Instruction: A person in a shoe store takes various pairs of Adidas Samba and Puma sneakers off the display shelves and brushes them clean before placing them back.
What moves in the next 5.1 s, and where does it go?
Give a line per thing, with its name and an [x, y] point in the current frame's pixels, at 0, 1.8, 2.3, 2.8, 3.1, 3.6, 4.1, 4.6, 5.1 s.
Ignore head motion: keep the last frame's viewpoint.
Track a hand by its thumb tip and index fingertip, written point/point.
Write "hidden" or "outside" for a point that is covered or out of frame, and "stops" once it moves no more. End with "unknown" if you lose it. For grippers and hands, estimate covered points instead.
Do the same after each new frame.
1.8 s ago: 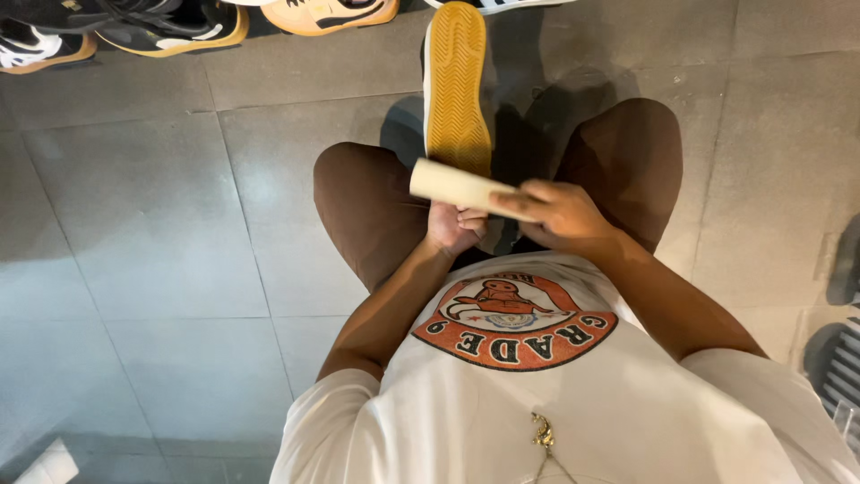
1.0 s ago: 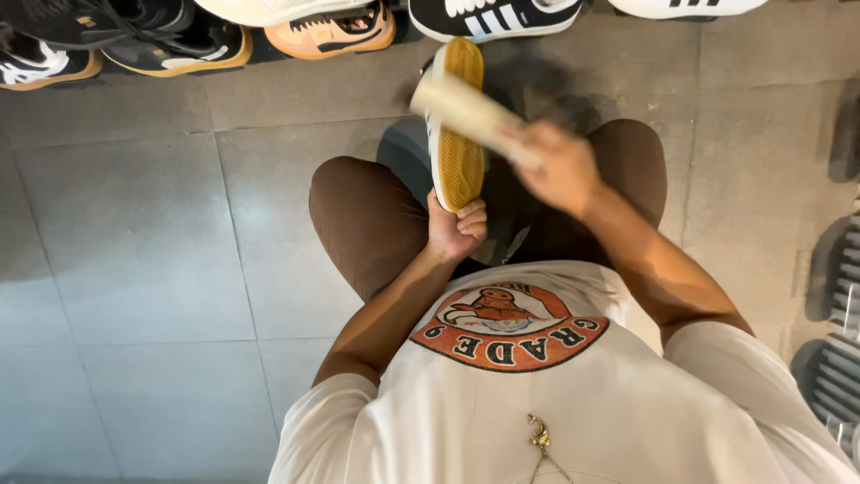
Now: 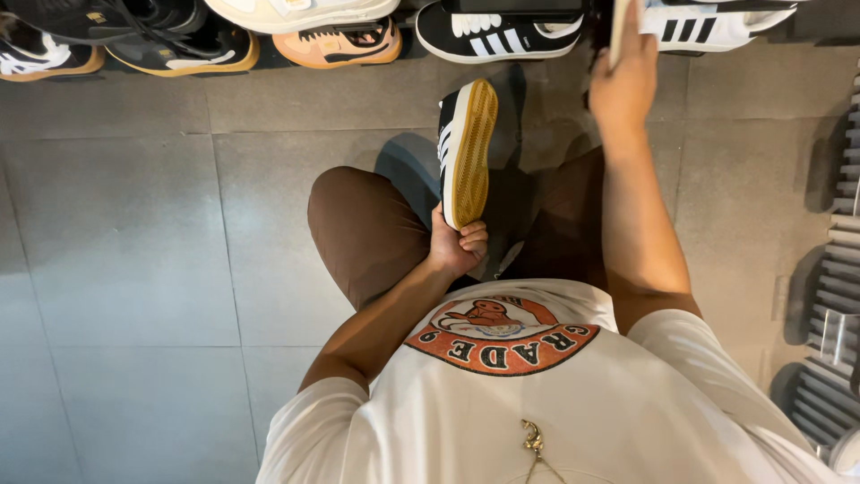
hand brush with cream handle and maroon bristles: [611, 30] [635, 144] [626, 139] [609, 135] [607, 139] [611, 137] [613, 130] [513, 141] [521, 133]
black Adidas sneaker with white stripes: [466, 153] outside outside outside stops
black Adidas sneaker with white stripes: [497, 36] [497, 36] [497, 36] [497, 36] [509, 28] [521, 44] [516, 106] [478, 136] [472, 163]
left hand: [450, 202]/[468, 222] outside outside [460, 24]/[450, 35] [463, 3]/[433, 34] [479, 36]/[464, 49] [498, 108]/[471, 112] [480, 173]/[454, 131] [472, 197]/[448, 150]
right hand: [609, 47]/outside [631, 205]/[659, 174] [626, 196]/[653, 163] [614, 192]/[639, 160] [611, 192]/[636, 160] [615, 190]/[641, 158] [611, 179]/[645, 144] [544, 207]/[549, 167] [540, 203]/[538, 163]

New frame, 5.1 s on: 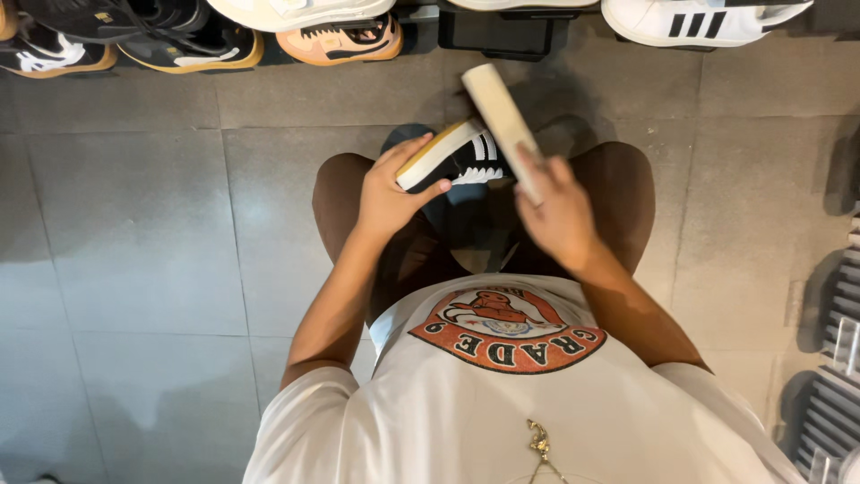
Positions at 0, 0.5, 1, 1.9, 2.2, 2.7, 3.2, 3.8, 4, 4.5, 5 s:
hand brush with cream handle and maroon bristles: [505, 128] [543, 119] [427, 160] [459, 135] [542, 94] [521, 103] [561, 112] [542, 124] [512, 157] [448, 163] [547, 57]
black Adidas sneaker with white stripes: [457, 157] [449, 154] [466, 153] [467, 119] [460, 126] [430, 120] [413, 123] [383, 163] [375, 179] [395, 191] [376, 154]
left hand: [454, 191]/[430, 144] [440, 192]/[412, 147] [447, 169]/[415, 136] [370, 144]/[382, 144] [376, 149]/[388, 156] [365, 164]/[380, 179] [333, 178]/[325, 154] [281, 198]/[268, 145] [310, 220]/[289, 162] [364, 234]/[363, 190] [333, 197]/[308, 177]
right hand: [524, 198]/[521, 158] [548, 165]/[550, 127] [471, 218]/[462, 182] [498, 200]/[488, 166] [540, 177]/[549, 134] [538, 176]/[542, 139] [578, 166]/[596, 121] [591, 171]/[592, 126] [560, 187]/[554, 146] [490, 201]/[477, 166] [531, 85]/[553, 38]

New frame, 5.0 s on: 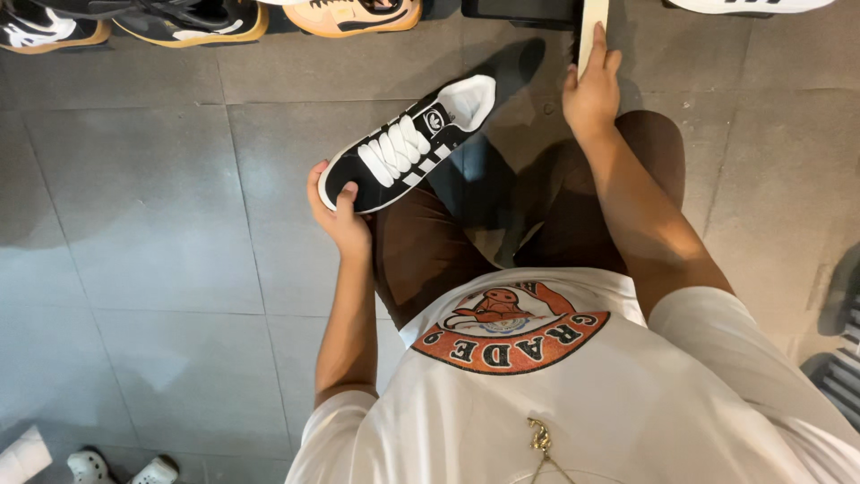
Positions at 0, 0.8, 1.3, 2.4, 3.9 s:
hand brush with cream handle and maroon bristles: [590, 30] [619, 46] [657, 71] [642, 59] [417, 98]
black Adidas sneaker with white stripes: [407, 148] [421, 138] [552, 29] outside outside
left hand: [357, 189]/[329, 166] [354, 158]/[335, 146] [470, 3]/[460, 24] outside [388, 195]/[399, 161]
right hand: [569, 61]/[599, 7] [608, 58]/[649, 21] [647, 88]/[683, 67] [635, 77]/[668, 46] [421, 112]/[430, 90]

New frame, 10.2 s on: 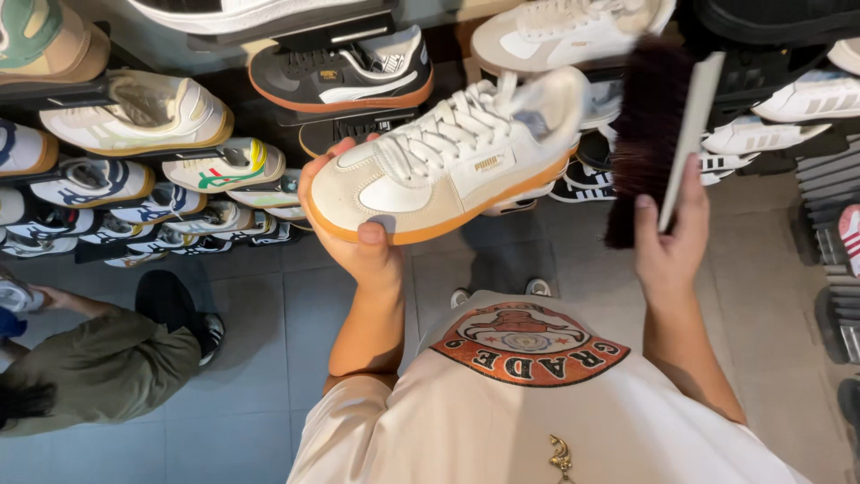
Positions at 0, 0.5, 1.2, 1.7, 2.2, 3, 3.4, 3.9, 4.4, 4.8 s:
hand brush with cream handle and maroon bristles: [665, 141] [766, 106] [740, 122] [859, 161] [673, 207] [653, 173] [710, 172] [728, 138] [687, 182] [715, 163]
white and beige Puma sneaker with gum sole: [446, 161] [577, 207] [575, 180] [573, 181] [540, 184] [549, 191] [599, 193] [612, 189] [520, 158] [529, 139]
left hand: [383, 239]/[327, 166] [477, 242]/[450, 153] [543, 198]/[526, 150] [549, 216]/[536, 156] [521, 208]/[508, 162] [516, 206]/[495, 173] [543, 213]/[521, 168] [557, 218]/[561, 171] [446, 173]/[463, 159] [426, 160]/[466, 143]
right hand: [644, 208]/[694, 168] [739, 253]/[723, 186] [674, 247]/[701, 196] [827, 250]/outside [719, 242]/[707, 197] [650, 273]/[661, 210] [705, 264]/[706, 218] [748, 224]/[722, 192] [710, 233]/[761, 194] [713, 230]/[760, 200]

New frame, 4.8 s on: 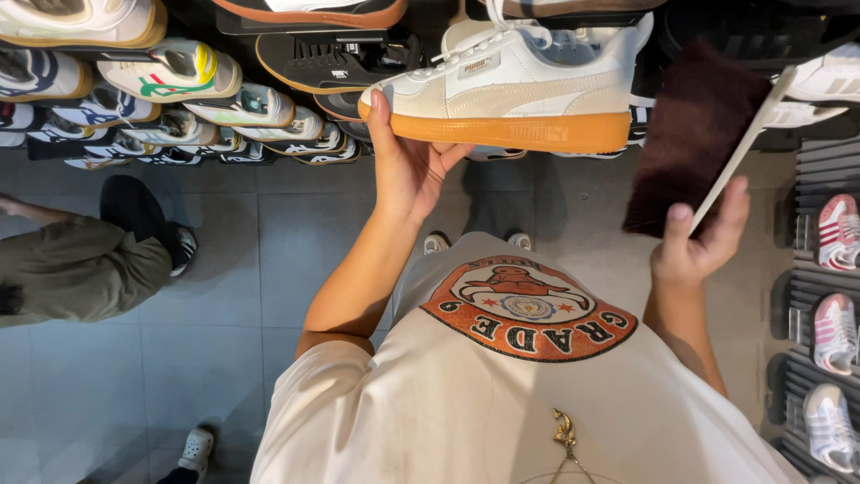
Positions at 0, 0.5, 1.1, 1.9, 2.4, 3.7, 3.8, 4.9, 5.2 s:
hand brush with cream handle and maroon bristles: [705, 145] [763, 108] outside hidden hidden hidden outside [802, 149] [837, 73]
white and beige Puma sneaker with gum sole: [504, 91] [534, 62] [642, 85] hidden hidden hidden hidden hidden hidden
left hand: [379, 103]/[435, 85] [388, 99]/[469, 93] [476, 235]/[487, 40] unknown
right hand: [684, 219]/[741, 194] [719, 194]/[758, 165] [733, 157]/outside unknown

